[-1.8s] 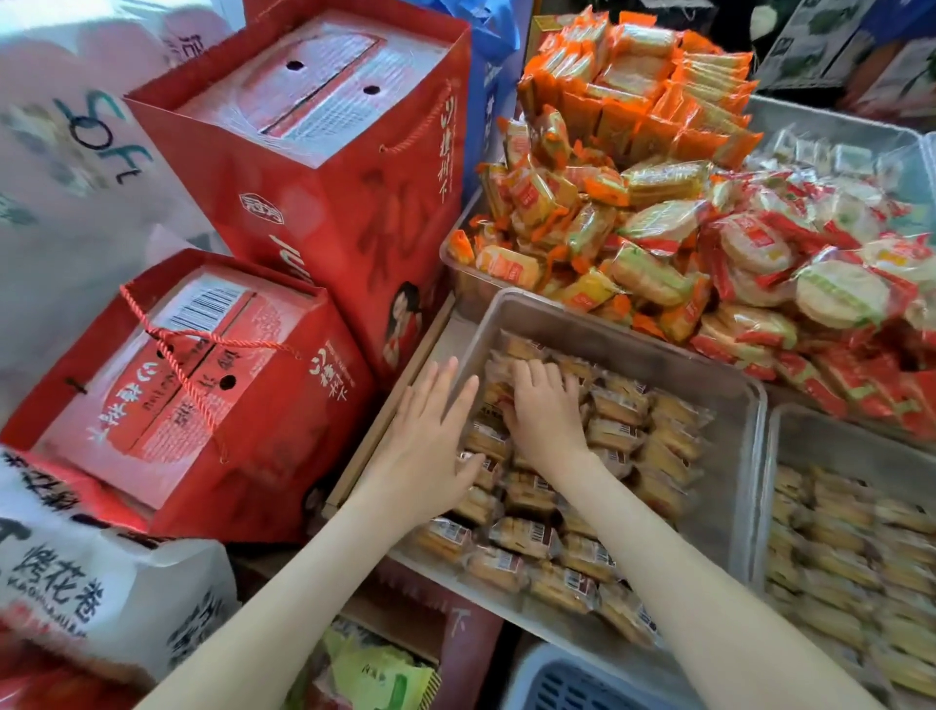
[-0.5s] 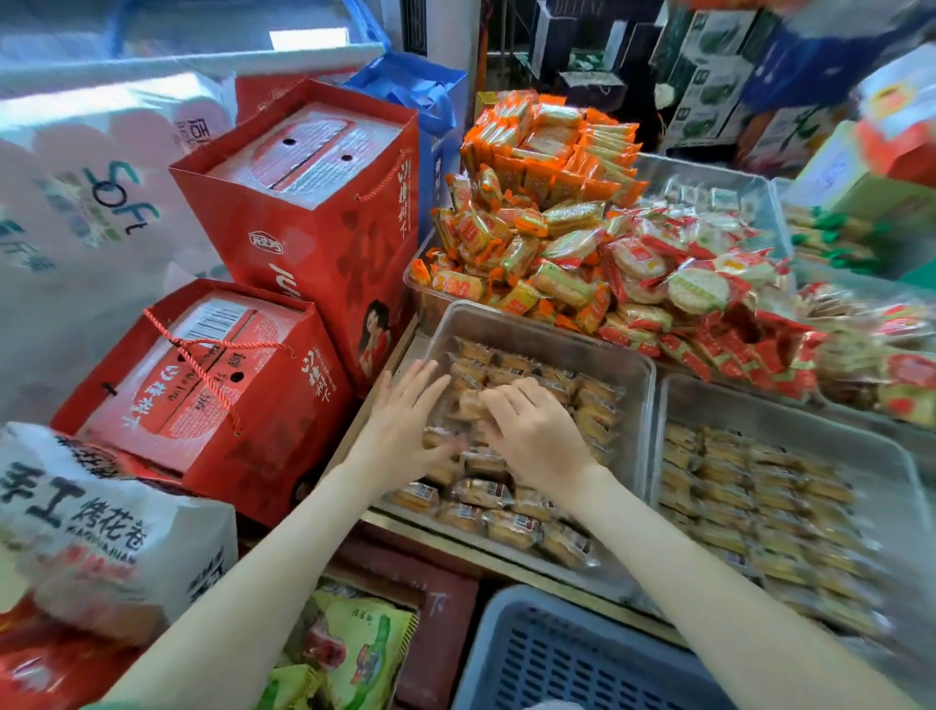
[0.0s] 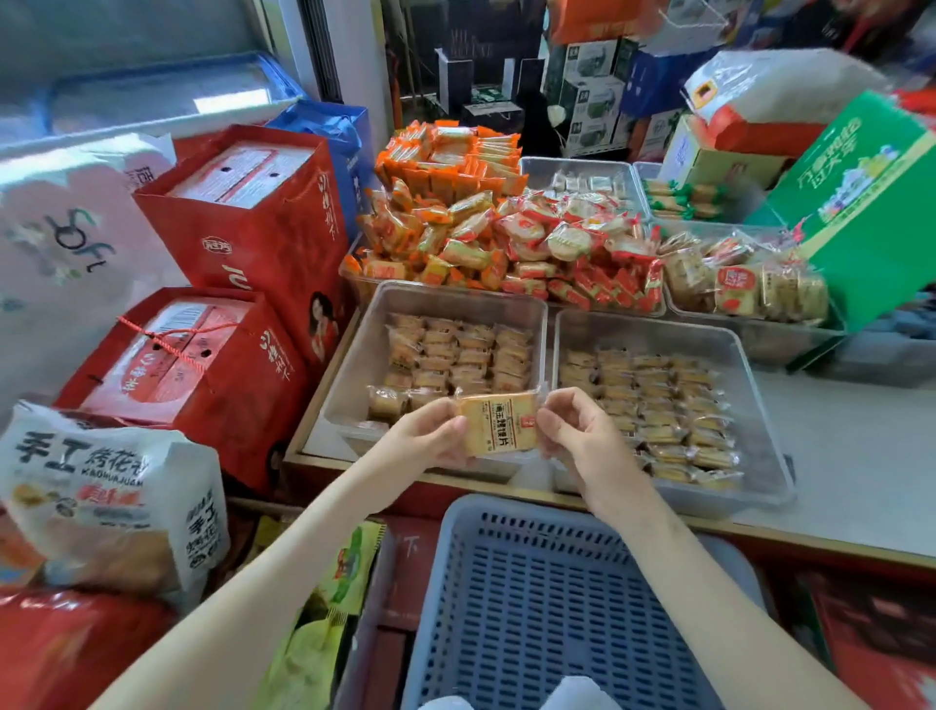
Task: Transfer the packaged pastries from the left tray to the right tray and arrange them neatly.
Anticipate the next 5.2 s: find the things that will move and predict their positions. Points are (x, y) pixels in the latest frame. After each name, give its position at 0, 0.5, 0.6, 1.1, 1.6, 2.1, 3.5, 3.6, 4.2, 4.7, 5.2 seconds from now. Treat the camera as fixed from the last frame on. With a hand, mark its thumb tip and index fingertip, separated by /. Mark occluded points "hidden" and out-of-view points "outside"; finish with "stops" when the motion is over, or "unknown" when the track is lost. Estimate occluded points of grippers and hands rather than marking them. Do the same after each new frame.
wrapped golden pastry: (499, 423) (494, 466) (495, 463) (487, 457) (477, 444) (470, 455) (402, 343) (393, 331) (427, 333) (425, 340) (419, 343)
left hand: (469, 422)/(480, 426) (443, 451)/(457, 451) (441, 452)/(453, 453) (444, 450)/(439, 437) (478, 446)/(472, 411) (466, 458)/(470, 442) (361, 368)/(351, 339) (366, 368)/(351, 336) (423, 381)/(403, 355) (426, 381)/(405, 369) (426, 390)/(409, 369)
right hand: (535, 415)/(538, 416) (541, 453)/(536, 441) (544, 450)/(535, 436) (528, 433)/(521, 425) (523, 431)/(512, 403) (514, 442)/(510, 422) (404, 335)/(402, 311) (392, 336)/(390, 312) (439, 333)/(442, 308) (438, 344)/(440, 318) (430, 346)/(432, 321)

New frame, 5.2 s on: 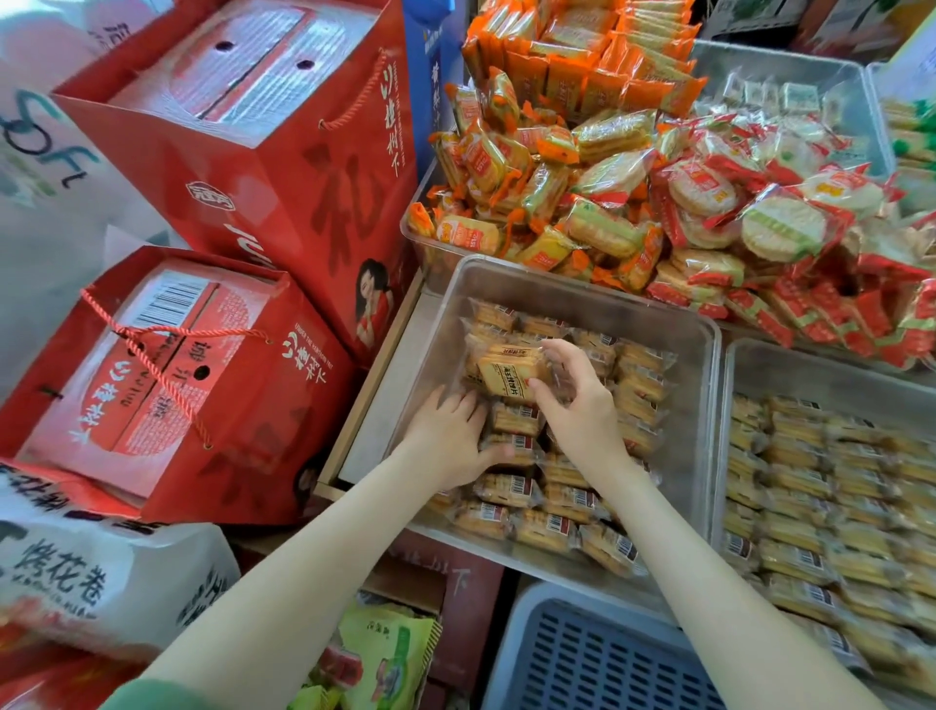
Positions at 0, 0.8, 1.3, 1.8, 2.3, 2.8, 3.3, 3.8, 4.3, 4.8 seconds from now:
wrapped golden pastry: (512, 372) (483, 377) (467, 380) (475, 381) stops
wrapped golden pastry: hidden hidden hidden (460, 424) (538, 396) outside outside outside outside outside
left hand: (513, 441)/(487, 390) (492, 487)/(473, 409) (489, 475)/(474, 402) (452, 460)/(445, 394) (484, 401)/(496, 393) (677, 693)/outside outside outside outside outside
right hand: (531, 383)/(538, 343) (485, 390)/(474, 348) (474, 404)/(458, 362) (456, 427)/(447, 396) (579, 393)/(567, 363) outside/(859, 653) outside outside outside outside

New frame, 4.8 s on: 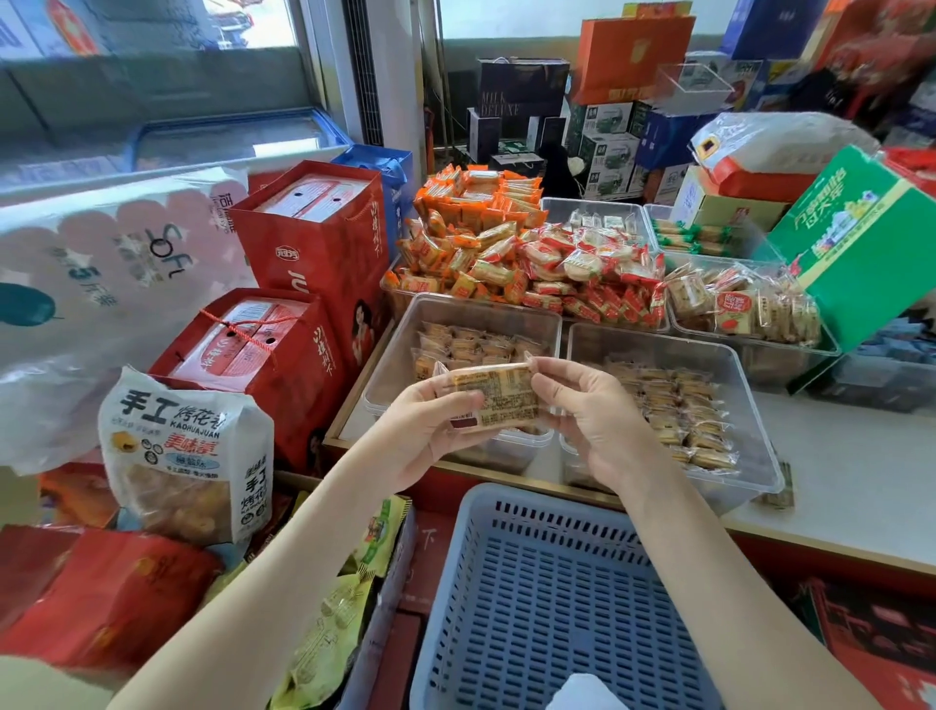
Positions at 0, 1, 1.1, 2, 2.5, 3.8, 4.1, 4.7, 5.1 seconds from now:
wrapped golden pastry: (491, 397) (456, 386) (444, 378) (461, 357) (425, 356) hidden hidden hidden hidden
wrapped golden pastry: hidden hidden hidden hidden hidden (454, 338) (527, 353) (587, 386) (592, 365)
left hand: (483, 397)/(498, 379) (456, 384)/(460, 384) (448, 374)/(459, 381) (424, 406)/(432, 390) (410, 397)/(418, 386) (439, 336)/(438, 334) (494, 339)/(505, 344) (534, 363)/(537, 373) (549, 356)/(538, 348)
right hand: (528, 384)/(521, 366) (480, 381)/(471, 352) (436, 395)/(439, 360) (464, 362)/(463, 338) (424, 363)/(422, 343) (469, 335)/(469, 307) (547, 361)/(551, 332) (644, 368)/(625, 377) (654, 338)/(629, 351)

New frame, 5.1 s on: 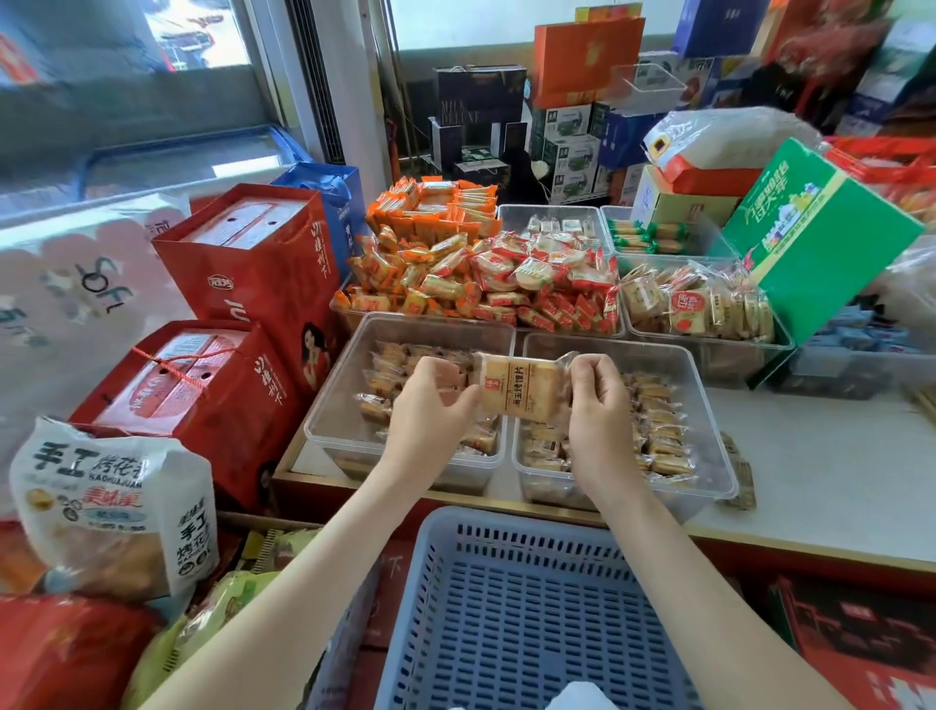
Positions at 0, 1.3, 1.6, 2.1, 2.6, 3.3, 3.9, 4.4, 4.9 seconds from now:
wrapped golden pastry: (519, 388) (435, 375) (396, 375) (371, 396) (365, 405) hidden hidden hidden hidden
wrapped golden pastry: hidden hidden hidden hidden hidden (366, 383) (477, 385) (501, 385) (477, 359)
left hand: (476, 380)/(465, 372) (425, 368)/(444, 365) (392, 377)/(389, 371) (330, 398)/(326, 372) (333, 404)/(327, 370) (327, 374)/(333, 366) (441, 371)/(439, 373) (451, 370)/(455, 379) (503, 379)/(482, 355)
right hand: (579, 356)/(555, 371) (470, 383)/(465, 356) (429, 375)/(426, 363) (368, 405)/(366, 384) (366, 430)/(357, 409) (379, 384)/(369, 358) (508, 387)/(511, 384) (550, 381)/(549, 380) (503, 396)/(479, 387)

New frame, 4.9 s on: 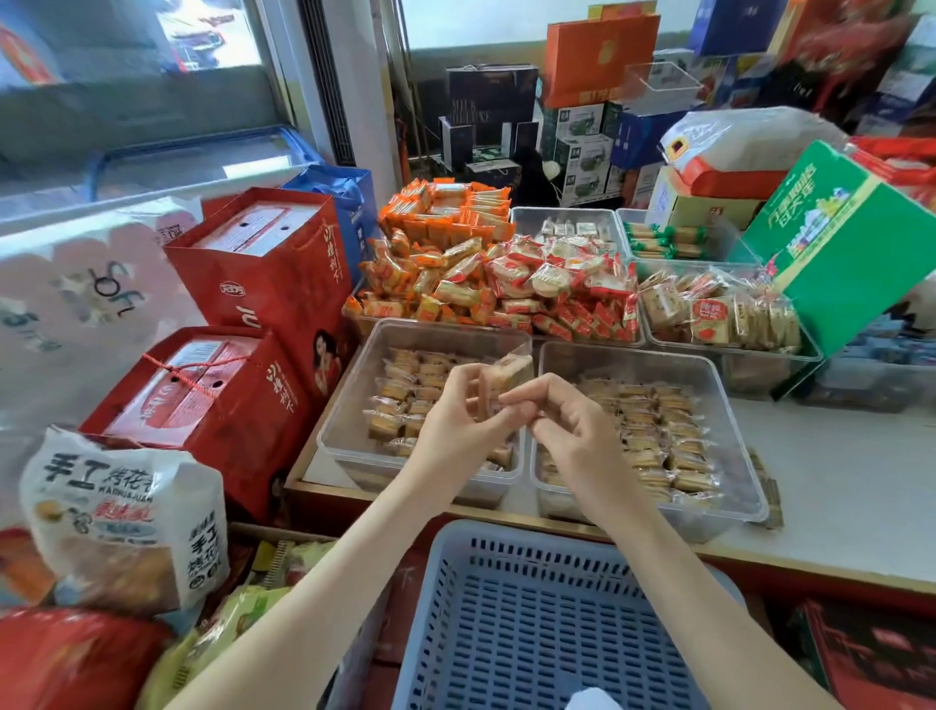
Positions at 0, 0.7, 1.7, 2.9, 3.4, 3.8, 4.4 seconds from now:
wrapped golden pastry: (502, 379) (480, 407) (367, 407) hidden hidden hidden hidden
wrapped golden pastry: hidden hidden hidden (393, 435) (393, 435) (393, 448) (414, 355)
left hand: (529, 401)/(505, 373) (475, 408)/(486, 394) (344, 410)/(342, 384) (388, 424)/(401, 378) (371, 416)/(394, 384) (371, 419)/(396, 388) (396, 370)/(402, 370)
right hand: (529, 419)/(504, 409) (524, 396)/(515, 390) (371, 417)/(372, 401) (433, 377)/(423, 354) (416, 462)/(393, 446) (409, 476)/(403, 457) (445, 367)/(442, 355)

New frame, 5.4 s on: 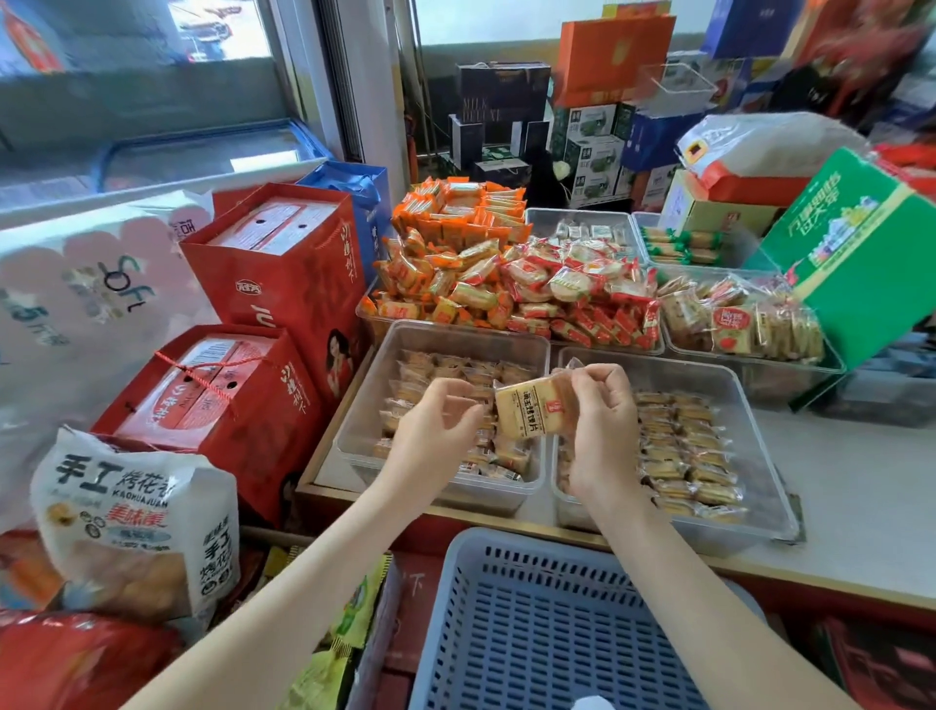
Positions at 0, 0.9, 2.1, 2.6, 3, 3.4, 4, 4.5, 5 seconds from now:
wrapped golden pastry: (534, 407) (420, 410) (393, 430) hidden hidden hidden hidden hidden hidden
wrapped golden pastry: hidden hidden (444, 356) (444, 356) (444, 356) (449, 357) (468, 355) (482, 398) (474, 392)
left hand: (480, 403)/(478, 386) (416, 412)/(431, 409) (383, 432)/(386, 440) (392, 442)/(420, 392) (396, 438)/(422, 383) (405, 448)/(423, 379) (450, 367)/(444, 360) (443, 405)/(437, 402) (468, 404)/(471, 400)
right hand: (579, 369)/(572, 381) (471, 414)/(460, 405) (402, 458)/(397, 426) (431, 439)/(427, 419) (459, 370)/(451, 343) (466, 359)/(458, 354) (500, 342)/(496, 348) (524, 389)/(517, 387) (501, 386)/(495, 398)

